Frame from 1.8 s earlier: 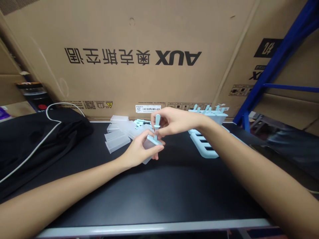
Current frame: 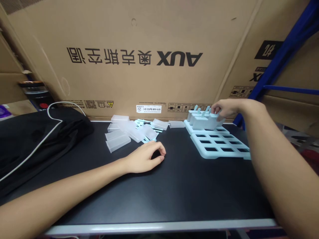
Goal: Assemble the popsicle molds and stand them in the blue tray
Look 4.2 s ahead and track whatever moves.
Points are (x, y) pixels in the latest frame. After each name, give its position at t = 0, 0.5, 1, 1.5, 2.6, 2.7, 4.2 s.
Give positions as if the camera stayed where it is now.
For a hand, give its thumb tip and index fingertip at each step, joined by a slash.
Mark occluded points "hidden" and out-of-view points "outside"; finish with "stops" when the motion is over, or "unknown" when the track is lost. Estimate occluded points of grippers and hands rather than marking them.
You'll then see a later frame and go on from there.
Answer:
clear plastic mold cup: (176, 124) (176, 124) (176, 124) (176, 124) (169, 131) (169, 133) (160, 142)
left hand: (162, 157)/(165, 156) (159, 157)/(164, 157) (159, 157)/(163, 159) (158, 157)/(163, 158) (159, 157)/(161, 158) (159, 157)/(161, 159) (159, 155)/(152, 150)
right hand: (220, 118)/(213, 115) (220, 115)/(213, 116) (220, 115)/(213, 117) (206, 106)/(207, 103) (172, 136)/(176, 128) (171, 136)/(176, 129) (155, 151)/(163, 146)

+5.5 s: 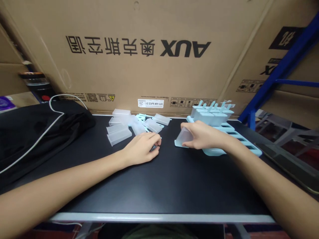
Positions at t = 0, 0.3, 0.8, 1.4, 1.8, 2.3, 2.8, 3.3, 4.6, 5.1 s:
clear plastic mold cup: (184, 136) (187, 126) (182, 134) (190, 134) (188, 137) (186, 138) (190, 135) (177, 144) (233, 120) (231, 120)
light blue mold lid: (179, 145) (179, 134) (172, 141) (178, 139) (178, 144) (176, 144) (178, 139) (167, 143) (240, 114) (237, 114)
light blue popsicle stick: (154, 147) (166, 145) (167, 145) (166, 147) (165, 148) (164, 146) (164, 142) (159, 142) (246, 113) (241, 111)
left hand: (156, 148)/(158, 147) (159, 150)/(162, 151) (162, 148)/(161, 148) (161, 149)/(161, 149) (160, 149)/(161, 148) (161, 147)/(161, 146) (160, 145)/(159, 143) (162, 144)/(159, 140) (162, 142)/(160, 148) (162, 144)/(160, 149)
right hand: (185, 144)/(186, 137) (182, 131)/(184, 118) (178, 139)/(179, 129) (184, 140)/(185, 131) (184, 145)/(183, 135) (184, 146)/(183, 136) (186, 142)/(186, 131) (173, 151)/(172, 137) (242, 117)/(238, 114) unknown

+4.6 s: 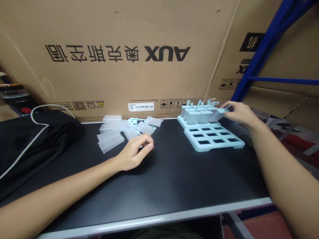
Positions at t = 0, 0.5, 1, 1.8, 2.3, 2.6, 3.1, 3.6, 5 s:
light blue popsicle stick: (227, 108) (223, 107) (220, 106) (220, 106) hidden hidden hidden hidden hidden
clear plastic mold cup: (154, 121) (154, 121) (154, 121) (154, 120) (163, 119) (169, 127) (169, 127) (169, 127) (156, 147)
light blue popsicle stick: hidden hidden hidden hidden (149, 120) (149, 120) (147, 119) (163, 107) (164, 117)
left hand: (152, 144)/(151, 149) (152, 146)/(151, 151) (155, 151)/(153, 153) (151, 148)/(150, 147) (149, 149)/(148, 148) (149, 149)/(149, 148) (149, 149)/(148, 149) (148, 149)/(148, 149) (154, 158)/(151, 135)

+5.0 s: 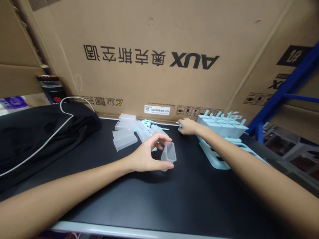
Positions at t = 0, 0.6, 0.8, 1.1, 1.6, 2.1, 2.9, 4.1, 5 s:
clear plastic mold cup: (168, 155) (173, 158) (172, 158) (172, 157) (171, 157) (170, 158) (165, 155) (171, 158) (212, 135)
light blue mold lid: hidden (181, 137) (184, 135) (176, 144) (176, 149) (176, 152) (169, 150) (176, 152) (214, 130)
light blue popsicle stick: (178, 124) (180, 134) (186, 127) (184, 133) (180, 137) (185, 132) (179, 140) (179, 144) (215, 125)
left hand: (171, 167)/(170, 143) (175, 175)/(171, 147) (175, 175)/(173, 146) (175, 173)/(170, 144) (174, 169)/(174, 145) (174, 172)/(174, 153) (175, 165)/(170, 146) (171, 170)/(178, 146) (170, 169)/(175, 165)
right hand: (180, 130)/(179, 126) (183, 140)/(182, 137) (184, 136)/(185, 133) (176, 143)/(178, 133) (171, 143)/(170, 139) (177, 136)/(177, 142) (173, 142)/(170, 143) (174, 164)/(176, 148) (219, 137)/(217, 135)

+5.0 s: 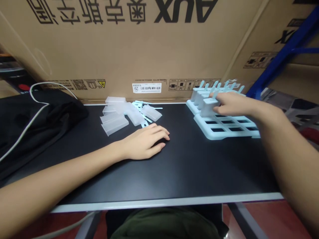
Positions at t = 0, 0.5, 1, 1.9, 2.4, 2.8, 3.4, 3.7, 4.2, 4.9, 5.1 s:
clear plastic mold cup: (209, 108) (207, 107) (210, 107) (210, 105) (210, 106) (211, 106) (215, 103) (214, 104) (217, 105) stops
light blue mold lid: (211, 101) (209, 102) (212, 102) (212, 101) (212, 101) (212, 101) (217, 97) (216, 99) (220, 98) stops
light blue slotted tray: (229, 125) (229, 125) (229, 125) (229, 125) (229, 125) (229, 125) (237, 121) (238, 122) (241, 122) (247, 119) (247, 119)
right hand: (216, 109)/(214, 106) (215, 112)/(212, 105) (211, 112)/(212, 98) (200, 109)/(211, 115) (199, 109)/(211, 115) (198, 111)/(212, 118) (200, 109)/(213, 117) (201, 111)/(215, 115) (206, 111)/(218, 116) (239, 70)/(240, 86) (163, 101)/(161, 101)

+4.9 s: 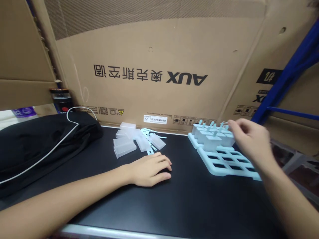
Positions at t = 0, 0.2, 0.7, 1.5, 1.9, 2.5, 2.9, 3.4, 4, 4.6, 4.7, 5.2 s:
clear plastic mold cup: (157, 141) (157, 141) (157, 141) (157, 141) (157, 141) (157, 141) (157, 141) (157, 141) (157, 141) (163, 136) (164, 141) (159, 158)
light blue popsicle stick: (161, 137) (161, 137) (169, 138) (177, 150) (173, 152) (172, 152) (174, 145) (171, 144) (173, 140) (176, 136) (181, 141) (179, 143)
light blue mold lid: hidden hidden (164, 140) (164, 140) (164, 140) (164, 140) (164, 140) (166, 142) (167, 146) (174, 146) (175, 146) (171, 146)
left hand: (169, 176)/(170, 173) (169, 177)/(171, 177) (170, 184)/(171, 176) (169, 179)/(172, 178) (171, 187)/(173, 176) (170, 189)/(173, 177) (170, 184)/(172, 176) (161, 160)/(164, 150) (161, 162)/(164, 151) (163, 162)/(165, 158) (164, 156)/(162, 148) (166, 167)/(164, 153)
right hand: (222, 123)/(225, 133) (167, 134)/(166, 133) (174, 144)/(172, 142) (181, 156)/(179, 155) (181, 155)/(179, 154) (175, 153)/(178, 154) (179, 150)/(174, 148) (171, 147)/(172, 147) (170, 138)/(171, 143) (163, 140)/(172, 139) (166, 146)/(175, 144) (173, 147)/(174, 145)

